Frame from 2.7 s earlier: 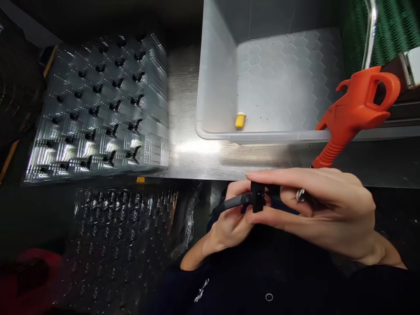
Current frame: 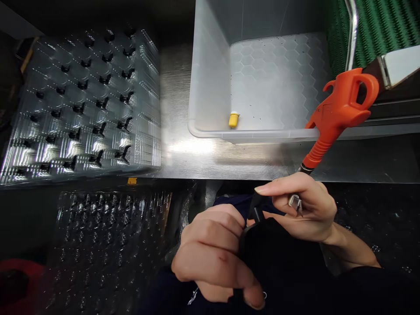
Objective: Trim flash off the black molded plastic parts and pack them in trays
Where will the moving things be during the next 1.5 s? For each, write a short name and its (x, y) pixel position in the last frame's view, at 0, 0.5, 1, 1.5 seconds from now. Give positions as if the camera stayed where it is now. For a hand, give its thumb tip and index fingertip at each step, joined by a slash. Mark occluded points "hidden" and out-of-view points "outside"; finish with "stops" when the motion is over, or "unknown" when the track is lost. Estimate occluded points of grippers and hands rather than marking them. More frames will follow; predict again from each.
black Y-shaped plastic part: (255, 217) (253, 206) (219, 207) (176, 186)
beige craft knife: (295, 203) (303, 201) (257, 202) (204, 179)
right hand: (246, 211)/(251, 194) (243, 224)/(255, 188) (217, 228)/(221, 191) (181, 202)/(183, 174)

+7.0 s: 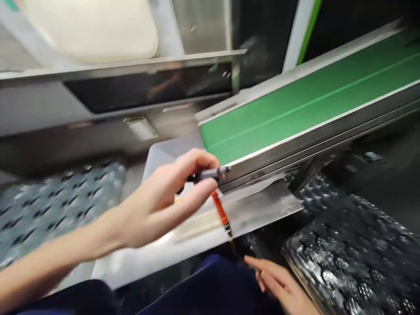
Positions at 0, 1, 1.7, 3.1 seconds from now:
black Y-shaped plastic part: (209, 175) (142, 282) (151, 272) (147, 277)
beige craft knife: (196, 227) (144, 262) (154, 251) (155, 254)
left hand: (217, 175)/(219, 176) (141, 286)/(150, 268) (148, 277)/(158, 259) (144, 282)/(156, 266)
right hand: (254, 271)/(240, 263) (156, 270)/(139, 249) (167, 262)/(150, 243) (163, 272)/(146, 251)

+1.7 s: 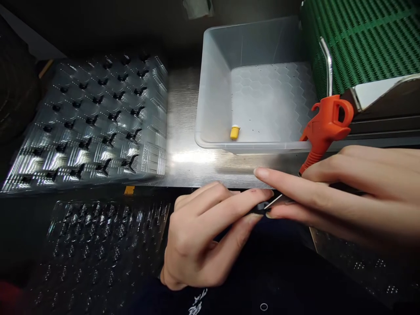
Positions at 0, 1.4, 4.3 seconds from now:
black Y-shaped plastic part: (259, 209) (249, 211) (245, 193)
beige craft knife: (289, 191) (274, 191) (245, 158)
left hand: (252, 212)/(270, 197) (248, 217)/(261, 203) (219, 211)/(223, 193)
right hand: (291, 209)/(256, 170) (268, 213)/(247, 179) (242, 206)/(252, 175)

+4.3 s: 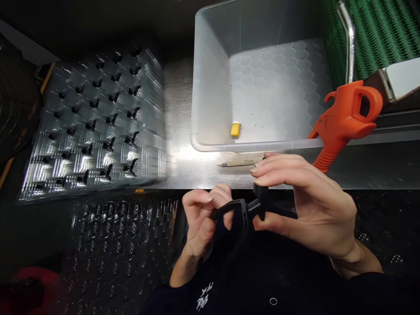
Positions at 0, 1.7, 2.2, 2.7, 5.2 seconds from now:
black Y-shaped plastic part: (245, 208) (253, 218) (241, 218) (252, 215) (254, 229)
left hand: (217, 227)/(220, 208) (232, 239)/(210, 244) unknown
right hand: (243, 223)/(253, 190) (252, 220)/(253, 195) (239, 228)/(249, 201) (247, 218)/(282, 227) (268, 210)/(257, 225)

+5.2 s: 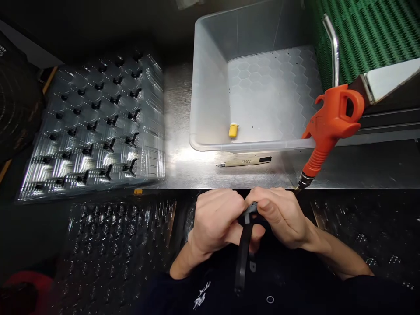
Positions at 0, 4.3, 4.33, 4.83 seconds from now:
black Y-shaped plastic part: (248, 223) (205, 210) (206, 206) (218, 195)
left hand: (278, 239)/(233, 230) (214, 210)/(219, 216) (217, 205)/(222, 211) (224, 191)/(232, 190)
right hand: (261, 204)/(252, 220) (391, 188)/(352, 187) (381, 178)/(363, 174) (252, 156)/(279, 122)

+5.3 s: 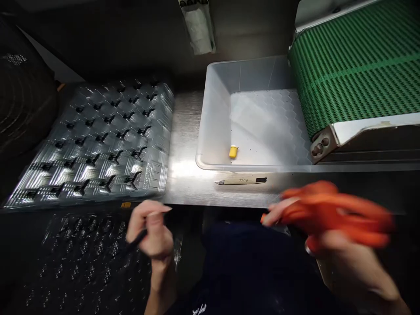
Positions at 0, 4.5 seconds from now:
black Y-shaped plastic part: (135, 243) (265, 235)
orange air blow gun: (331, 214) (268, 156)
left hand: (156, 210)/(168, 216) (234, 242)/(251, 253)
right hand: (229, 224)/(241, 226) (261, 222)/(268, 216)

